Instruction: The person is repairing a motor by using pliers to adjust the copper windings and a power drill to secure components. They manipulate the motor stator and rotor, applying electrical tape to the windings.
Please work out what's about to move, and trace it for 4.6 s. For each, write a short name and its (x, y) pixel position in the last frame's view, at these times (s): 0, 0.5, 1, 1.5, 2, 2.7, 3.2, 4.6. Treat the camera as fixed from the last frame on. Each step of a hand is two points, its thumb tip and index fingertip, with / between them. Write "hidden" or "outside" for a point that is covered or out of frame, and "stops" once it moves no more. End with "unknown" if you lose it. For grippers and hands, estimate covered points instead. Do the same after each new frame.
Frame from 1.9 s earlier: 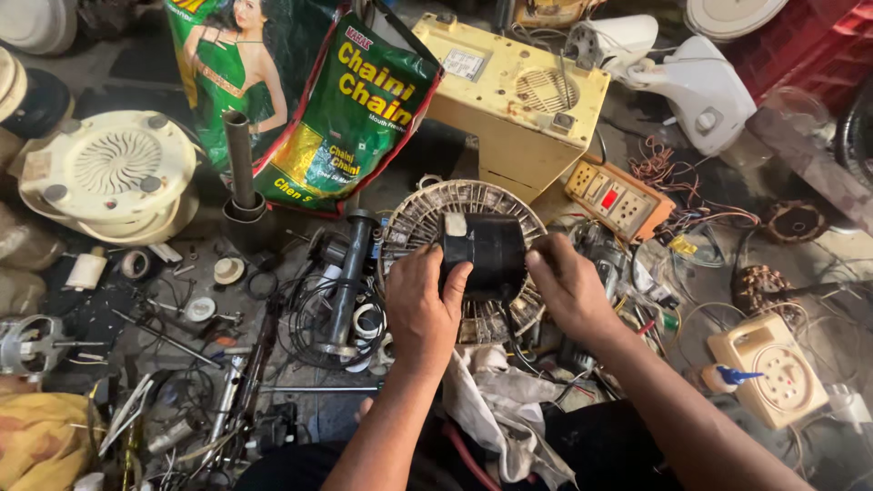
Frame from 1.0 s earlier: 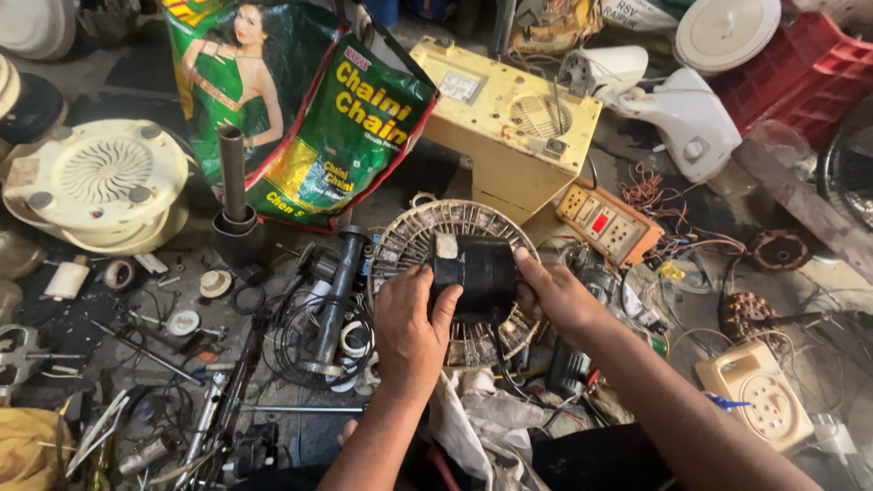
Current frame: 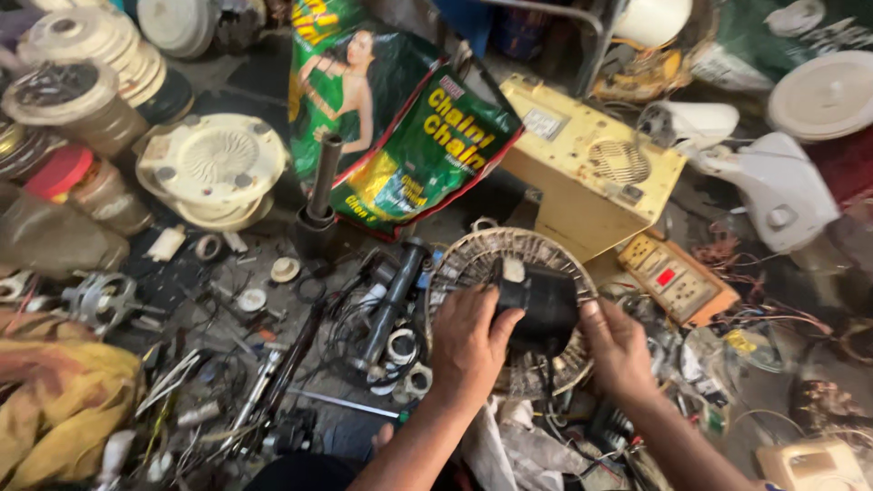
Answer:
black cylindrical motor: (533, 304) (528, 307) (530, 305) (543, 305) (542, 294) (553, 287) stops
red-handled pliers: outside outside outside outside outside (476, 489) outside (616, 389)
left hand: (522, 311)/(498, 289) (516, 313)/(491, 292) (517, 313)/(492, 290) (524, 315)/(499, 288) (566, 322)/(501, 264) (569, 328)/(517, 247) (569, 328)/(518, 254) (565, 326)/(509, 251)
right hand: (591, 307)/(581, 318) (576, 319)/(578, 314) (585, 307)/(586, 338) (589, 299)/(581, 329) (698, 383)/(663, 397) outside outside (666, 446)/(633, 375)

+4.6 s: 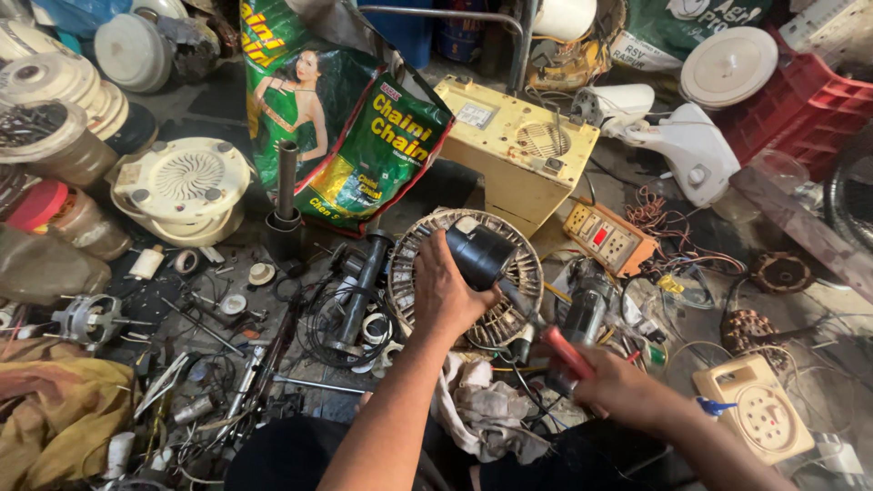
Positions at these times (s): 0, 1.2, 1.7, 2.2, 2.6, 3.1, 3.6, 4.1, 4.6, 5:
red-handled pliers: (551, 337) (566, 322) (561, 335) (564, 308) (562, 341) (558, 319) (560, 313) (562, 319) (558, 326) (563, 342)
right hand: (590, 375)/(559, 321) (592, 372)/(566, 319) (585, 385)/(577, 349) (589, 349)/(568, 307) (586, 383)/(559, 323) (585, 371)/(558, 325) (595, 362)/(567, 312) (587, 359)/(570, 319) (581, 379)/(560, 324) (572, 380)/(559, 323)

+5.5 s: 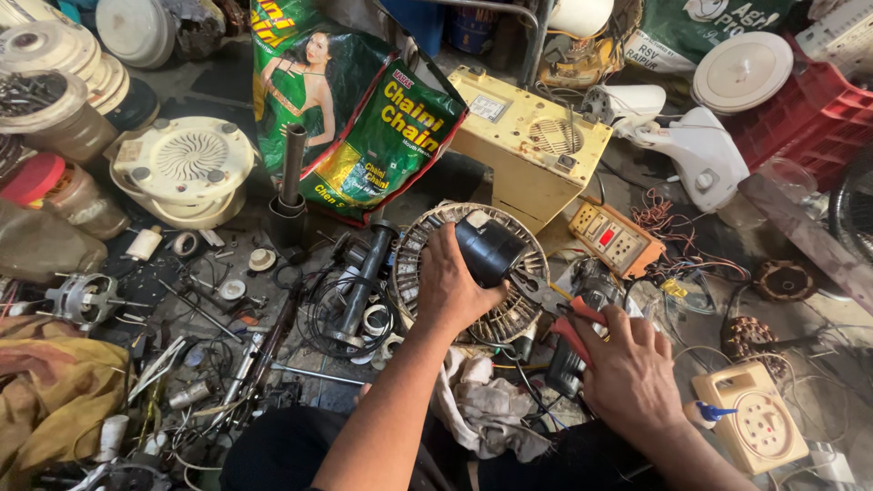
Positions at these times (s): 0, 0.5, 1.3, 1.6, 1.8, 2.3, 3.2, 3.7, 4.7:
red-handled pliers: (566, 314) (568, 320) (565, 324) (565, 324) (563, 334) (561, 347) (569, 318) (562, 329) (566, 317)
right hand: (592, 369)/(576, 313) (592, 372)/(581, 322) (590, 383)/(563, 322) (596, 376)/(571, 321) (584, 390)/(563, 339) (584, 388)/(565, 333) (595, 376)/(578, 320) (593, 385)/(562, 327) (589, 367)/(569, 316)

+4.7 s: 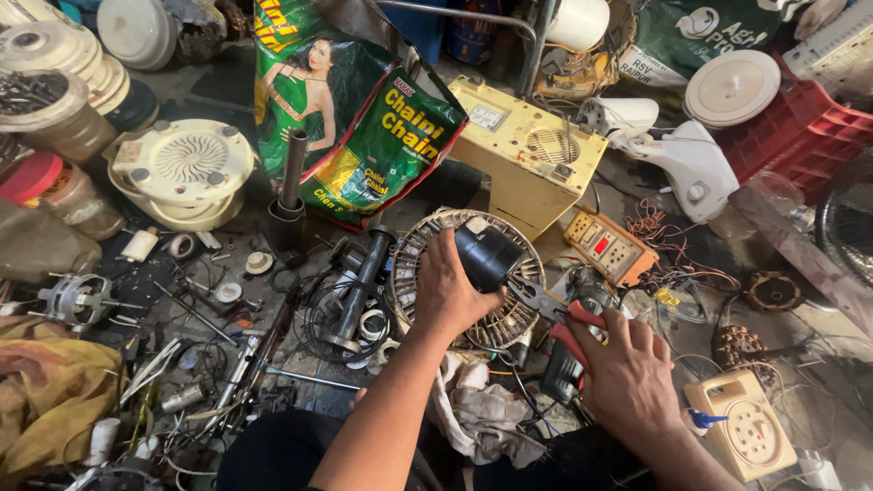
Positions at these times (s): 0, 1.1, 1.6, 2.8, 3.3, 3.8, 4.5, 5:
red-handled pliers: (563, 318) (565, 318) (562, 337) (567, 320) (558, 325) (561, 319) (564, 319) (556, 346)
right hand: (585, 367)/(567, 316) (590, 361)/(566, 314) (574, 390)/(566, 353) (591, 363)/(569, 317) (584, 382)/(559, 322) (580, 370)/(563, 312) (587, 376)/(568, 314) (564, 391)/(550, 343)

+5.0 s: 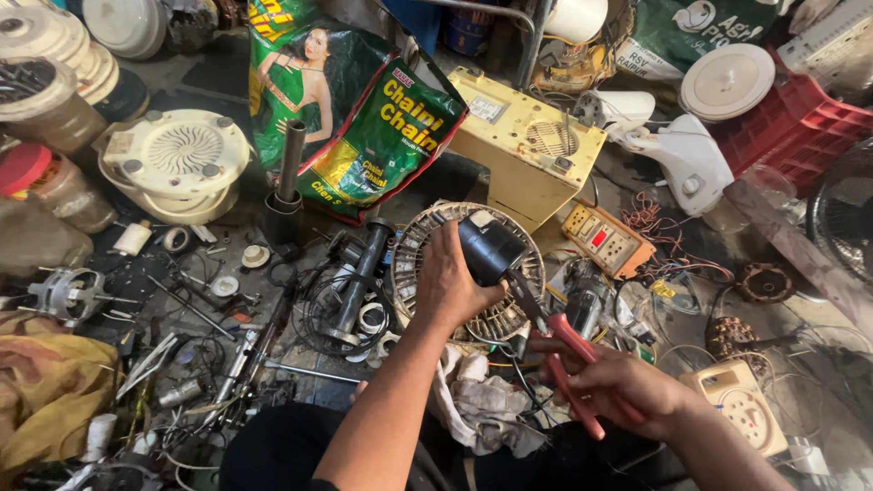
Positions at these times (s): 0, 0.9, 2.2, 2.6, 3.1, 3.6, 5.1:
red-handled pliers: (558, 344) (562, 312) (563, 322) (569, 311) (561, 323) (563, 312) (566, 321)
right hand: (566, 389)/(551, 341) (591, 365)/(571, 313) (580, 379)/(565, 328) (590, 349)/(574, 305) (579, 379)/(570, 322) (588, 354)/(571, 312) (588, 378)/(572, 319)

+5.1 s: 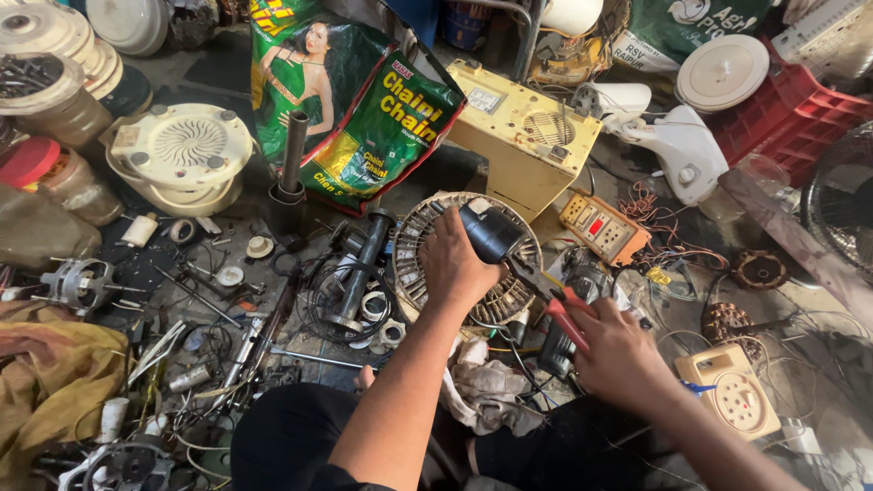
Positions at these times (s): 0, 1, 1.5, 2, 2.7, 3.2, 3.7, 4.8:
red-handled pliers: (561, 303) (556, 310) (564, 304) (562, 307) (563, 297) (559, 306) (566, 329) (565, 298)
right hand: (582, 358)/(567, 302) (570, 357)/(566, 303) (585, 351)/(565, 301) (572, 359)/(566, 324) (582, 349)/(563, 296) (579, 360)/(568, 320) (588, 370)/(557, 336) (587, 342)/(567, 297)

